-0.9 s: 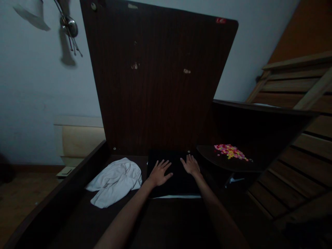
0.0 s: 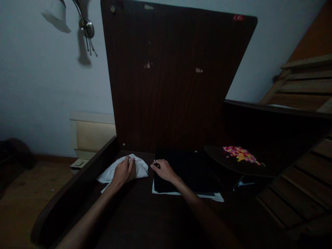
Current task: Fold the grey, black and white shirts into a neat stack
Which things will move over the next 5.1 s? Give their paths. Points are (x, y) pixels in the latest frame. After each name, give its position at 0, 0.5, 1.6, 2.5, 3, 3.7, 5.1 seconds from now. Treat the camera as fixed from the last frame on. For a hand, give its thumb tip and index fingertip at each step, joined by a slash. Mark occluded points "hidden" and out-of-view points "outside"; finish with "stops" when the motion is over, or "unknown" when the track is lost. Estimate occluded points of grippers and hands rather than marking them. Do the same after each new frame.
white T-shirt: (124, 171) (149, 159) (153, 149) (161, 153) (164, 154) (168, 155) (167, 160)
left hand: (134, 159)/(133, 162) (154, 163)/(154, 160) (139, 131)/(140, 136) (146, 141)/(142, 144) (144, 149)/(144, 151) (158, 156)/(159, 142) (151, 150)/(155, 138)
right hand: (152, 164)/(151, 166) (162, 150)/(159, 145) (188, 144)/(188, 141) (180, 137)/(179, 141) (185, 141)/(184, 143) (170, 142)/(170, 147) (182, 133)/(182, 138)

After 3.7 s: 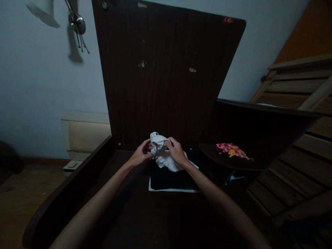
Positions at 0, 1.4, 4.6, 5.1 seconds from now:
white T-shirt: (163, 154) (163, 158) (147, 160) (153, 180)
left hand: (154, 155)/(155, 141) (147, 149)/(151, 137) (103, 127)/(110, 131) (128, 154)/(126, 156)
right hand: (165, 141)/(165, 145) (176, 132)/(177, 136) (200, 123)/(196, 125) (181, 153)/(181, 156)

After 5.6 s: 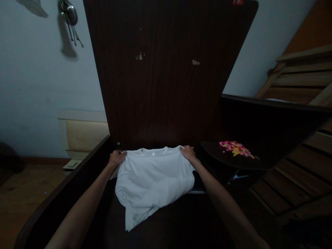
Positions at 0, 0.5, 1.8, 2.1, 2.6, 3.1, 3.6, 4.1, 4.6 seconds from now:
white T-shirt: (154, 178) (154, 178) (150, 178) (149, 178) (153, 205) (156, 202) (158, 197) (157, 198) (156, 200)
left hand: (127, 152)/(125, 155) (124, 155)/(122, 155) (129, 182)/(120, 166) (130, 186)/(117, 163) (112, 193)/(117, 172) (122, 176)/(125, 172) (133, 171)/(130, 164) (127, 174)/(127, 169) (124, 182)/(123, 185)
right hand: (181, 147)/(181, 151) (186, 152)/(186, 150) (172, 181)/(174, 161) (168, 181)/(175, 160) (191, 163)/(188, 156) (196, 162)/(196, 167) (198, 154)/(195, 152) (193, 158)/(195, 164) (195, 184)/(203, 188)

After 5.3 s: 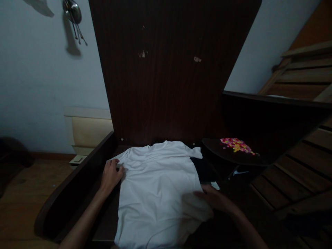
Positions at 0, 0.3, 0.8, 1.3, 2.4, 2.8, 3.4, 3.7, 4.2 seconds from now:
left hand: (121, 167)/(120, 162) (115, 161)/(115, 160) (114, 147)/(114, 143) (120, 157)/(119, 157) (127, 147)/(124, 146) (131, 158)/(127, 159) (115, 155)/(113, 157) (115, 157)/(114, 157) (143, 156)/(143, 152)
right hand: (194, 193)/(197, 198) (195, 195)/(204, 201) (197, 160)/(197, 161) (196, 149)/(196, 144) (194, 149)/(196, 149) (193, 151)/(195, 149) (198, 149)/(196, 150) (198, 148)/(197, 150) (173, 149)/(175, 145)

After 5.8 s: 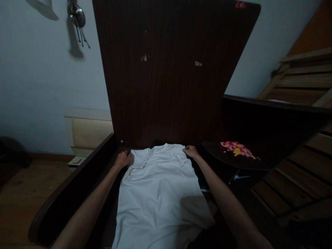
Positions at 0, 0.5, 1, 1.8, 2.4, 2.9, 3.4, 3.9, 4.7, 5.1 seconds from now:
left hand: (131, 154)/(130, 154) (128, 150)/(127, 151) (127, 156)/(125, 157) (124, 173)/(121, 174) (129, 201)/(125, 204) (123, 193)/(119, 173) (116, 192)/(118, 182) (118, 187)/(117, 178) (147, 153)/(148, 153) (161, 154)/(161, 155)
right hand: (184, 150)/(183, 151) (184, 141)/(183, 142) (185, 147)/(186, 148) (194, 172)/(198, 177) (201, 204)/(197, 203) (205, 186)/(197, 178) (210, 187)/(207, 185) (200, 177)/(198, 174) (178, 153)/(181, 150) (178, 156)/(177, 156)

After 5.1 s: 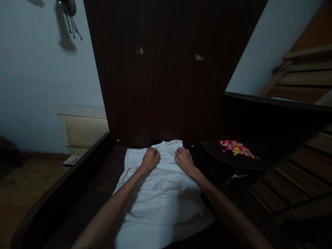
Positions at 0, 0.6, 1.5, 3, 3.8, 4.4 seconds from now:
left hand: (158, 154)/(159, 155) (171, 153)/(170, 155) (167, 151)/(168, 147) (128, 151)/(131, 150) unknown
right hand: (176, 155)/(175, 155) (178, 161)/(178, 158) (191, 168)/(186, 166) (182, 146)/(177, 147) (181, 146)/(179, 146) (181, 144)/(180, 144)

